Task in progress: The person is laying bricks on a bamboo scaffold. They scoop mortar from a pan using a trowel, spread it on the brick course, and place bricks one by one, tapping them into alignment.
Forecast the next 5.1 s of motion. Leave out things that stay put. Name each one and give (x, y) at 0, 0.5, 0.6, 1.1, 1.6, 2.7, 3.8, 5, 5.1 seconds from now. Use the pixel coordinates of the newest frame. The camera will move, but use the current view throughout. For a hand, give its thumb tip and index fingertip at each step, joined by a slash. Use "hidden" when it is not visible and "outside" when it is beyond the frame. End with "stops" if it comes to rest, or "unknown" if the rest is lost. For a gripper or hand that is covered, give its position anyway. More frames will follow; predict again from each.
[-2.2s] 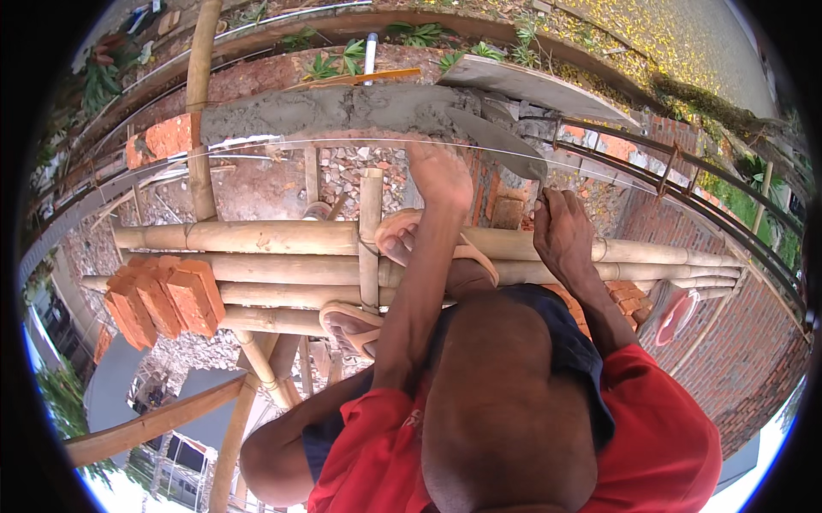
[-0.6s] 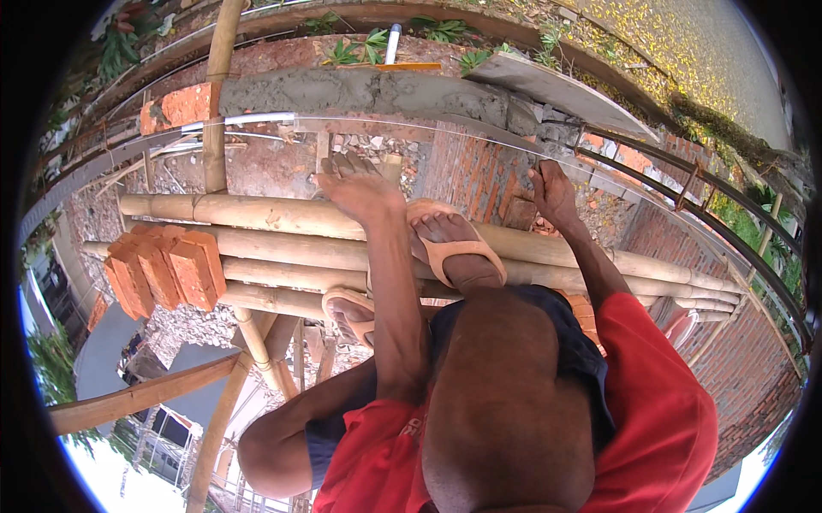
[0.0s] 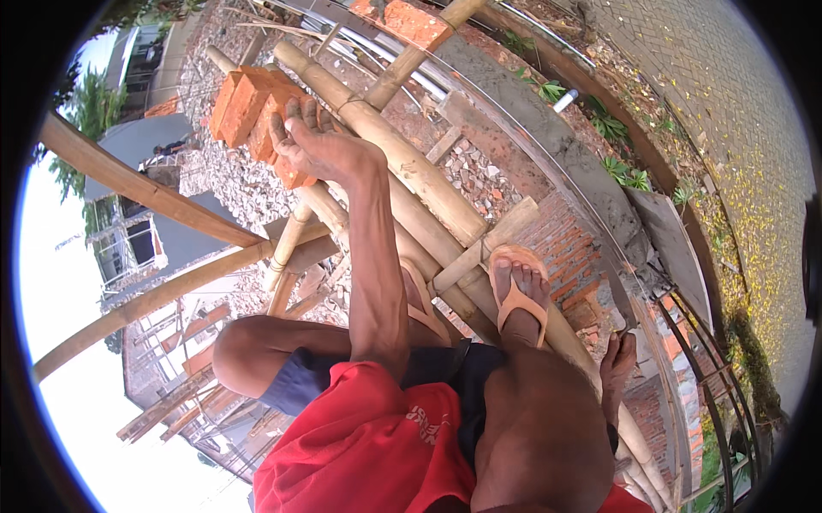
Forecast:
steel trowel with wooden handle: (614, 314) (559, 245) (533, 232) (484, 69) outside (464, 32) (472, 49) (525, 56) (521, 58)
red clay brick: (298, 160) (298, 160) (298, 160) (311, 139) (411, 41) (468, 68) (481, 73) stops
left hand: (293, 121)/(275, 116) (315, 145)/(280, 136) (326, 148)/(281, 134) (332, 157)/(290, 132) (376, 21)/(420, 4) (466, 75)/(452, 70) (480, 87)/(467, 77) (509, 101)/(491, 67) (510, 101)/(493, 66)
right hand: (617, 333)/(617, 340) (562, 291)/(569, 298) (545, 279)/(550, 283) (464, 192)/(487, 170) (457, 76)/(495, 25) (483, 92)/(502, 75) (537, 87)/(513, 54) (554, 89)/(562, 87) (546, 86)/(556, 86)

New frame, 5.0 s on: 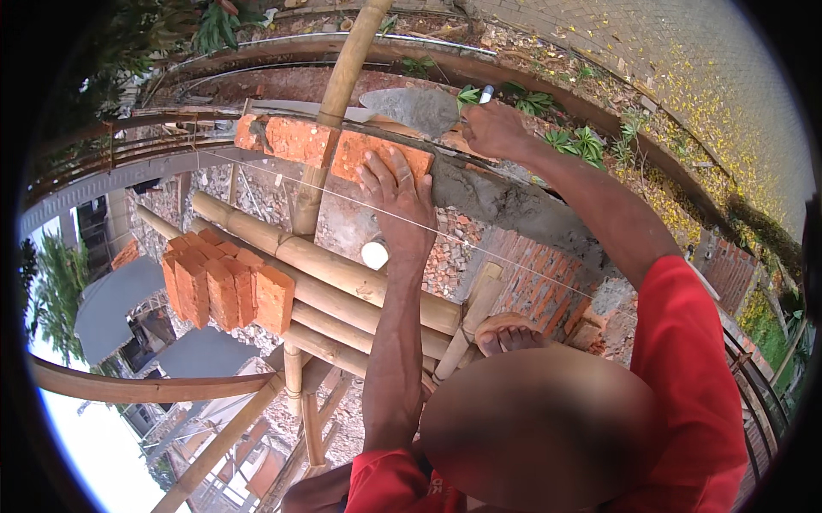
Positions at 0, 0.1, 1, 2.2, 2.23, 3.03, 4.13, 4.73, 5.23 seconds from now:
steel trowel with wooden handle: (421, 112) (419, 115) (431, 125) (380, 205) (381, 203) (453, 251) (589, 192) (515, 244) (312, 229)
red clay brick: (191, 287) (191, 287) (191, 287) (191, 287) (191, 287) (191, 287) (191, 287) (193, 276) (220, 327)
left hand: (425, 177)/(392, 149) (426, 177)/(393, 149) (429, 174)/(397, 145) (383, 164)/(374, 133) (384, 163)/(374, 133) (381, 149)/(373, 110) (242, 290)/(214, 297) (215, 270)/(177, 267) (208, 342)/(204, 271)
right hand: (465, 133)/(472, 124) (456, 133)/(466, 125) (485, 132)/(502, 137) (410, 218)/(416, 213) (412, 219)/(419, 213) (506, 292)/(511, 275) (617, 273)/(629, 255) (554, 317)/(563, 298) (343, 327)/(364, 241)

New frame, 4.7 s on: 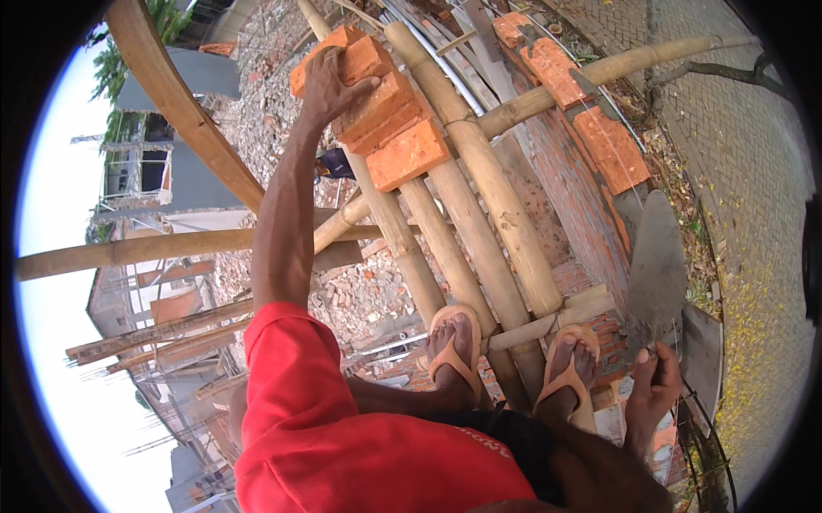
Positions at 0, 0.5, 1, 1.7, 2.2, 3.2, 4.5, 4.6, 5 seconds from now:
steel trowel with wooden handle: (656, 282) (691, 148) (699, 172) (652, 184) (679, 262) (612, 286) (637, 325) (626, 343) (684, 331)
red clay brick: (352, 68) (517, 100) (679, 221) (648, 227) (659, 246) (651, 239) stops
left hand: (376, 83)/(337, 50) (491, 91)/(486, 54) (515, 59)/(500, 46) (618, 222)/(607, 210) (648, 253)/(656, 199) (638, 204)/(653, 187) (639, 200)/(652, 167) (640, 203)/(632, 162) (639, 253)/(629, 238)
right hand: (646, 353)/(654, 346) (653, 218)/(675, 184) (670, 237)/(698, 212) (640, 241)/(664, 230) (688, 294)/(676, 317) (620, 324)/(622, 332) (626, 361)/(635, 366) (622, 377)/(632, 381) (678, 373)/(689, 372)

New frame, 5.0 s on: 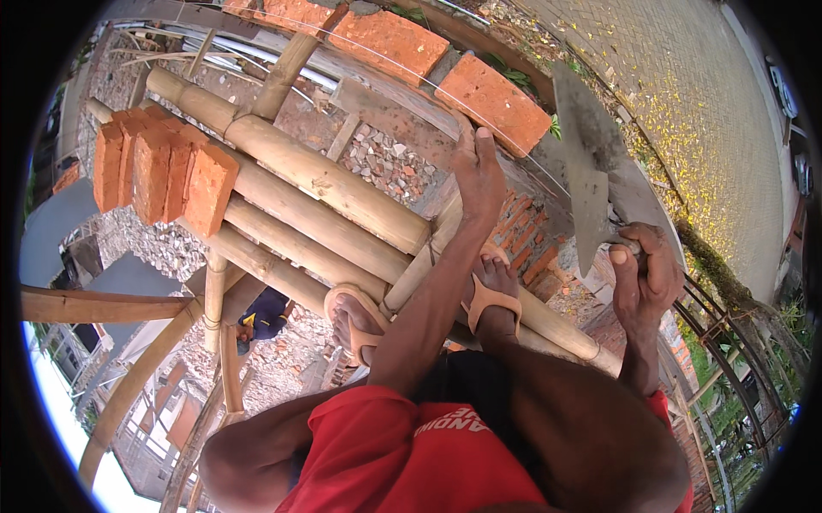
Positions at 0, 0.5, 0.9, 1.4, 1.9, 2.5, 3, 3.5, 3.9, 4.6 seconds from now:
steel trowel with wooden handle: (588, 192) (580, 118) (500, 195) (544, 203) (557, 232) (435, 118) (424, 131) (466, 26) (438, 29) (509, 77)
left hand: (488, 130)/(473, 117) (431, 121)/(407, 103) (335, 73)/(320, 64) (365, 65)/(347, 47) (309, 55)/(305, 49) (337, 57)/(330, 48) (357, 72)/(334, 60) (414, 82)/(351, 51) (433, 113)/(343, 54) (437, 130)/(347, 50)
right hand: (605, 245)/(621, 236) (590, 191)/(602, 198) (515, 250)/(522, 234) (522, 232)/(529, 217) (551, 276)/(557, 260) (450, 159)/(454, 153) (482, 213)/(479, 188) (500, 68)/(505, 66) (468, 59)/(472, 61) (534, 110)/(544, 113)

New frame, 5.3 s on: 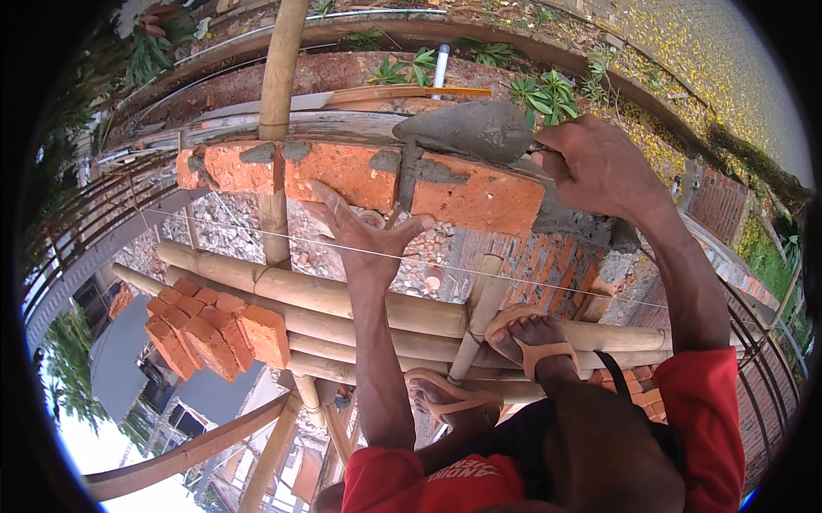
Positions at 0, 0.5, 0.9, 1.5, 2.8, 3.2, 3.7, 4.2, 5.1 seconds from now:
steel trowel with wooden handle: (482, 132) (452, 161) (269, 114) (367, 144) (500, 145) (513, 157) (381, 162) (407, 146) hidden
left hand: (437, 220)/(315, 189) (414, 206)/(328, 186) (253, 198)/(262, 163) (257, 201)/(264, 161) (324, 227)/(346, 205) (366, 220)/(392, 176) (337, 194)/(346, 166) (327, 202)/(339, 171) (345, 309)/(346, 278)
right hand: (548, 156)/(551, 145) (537, 207)/(535, 176) (350, 104)/(335, 84) (433, 161)/(450, 157) (594, 217)/(598, 186) (591, 255)/(605, 227) (478, 239)/(480, 190) (477, 227)/(485, 194) (550, 259)/(555, 239)

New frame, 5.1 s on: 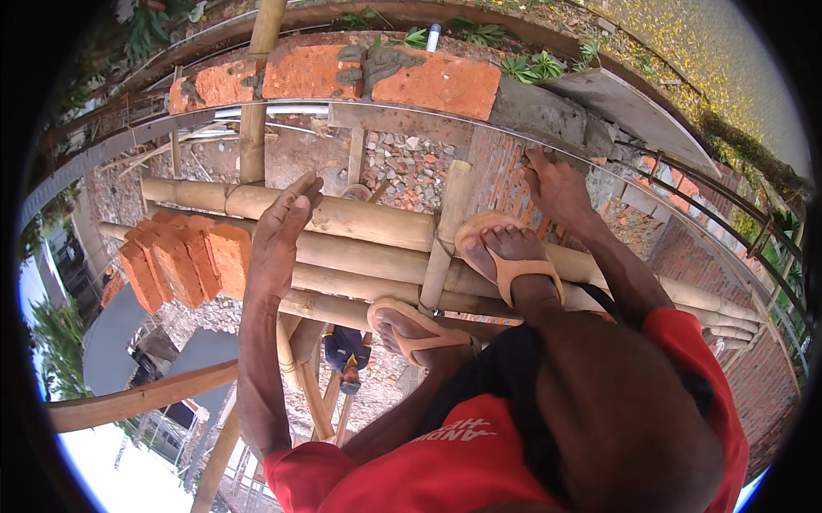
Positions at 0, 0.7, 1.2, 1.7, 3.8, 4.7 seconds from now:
steel trowel with wooden handle: hidden (546, 159) (565, 179) (582, 197) hidden hidden
red clay brick: (177, 269) (177, 269) (177, 269) (175, 258) (229, 258) (206, 355)
left hand: (304, 197)/(311, 179) (319, 384)/(325, 373) (213, 305)/(182, 292) (197, 262)/(154, 246) (243, 263)/(198, 270) (350, 440)/(340, 423)
right hand: (525, 173)/(529, 154) (543, 178)/(546, 164) (580, 219)/(586, 206) (586, 257)/(594, 241) (590, 219)/(596, 202) (585, 201)/(585, 179)

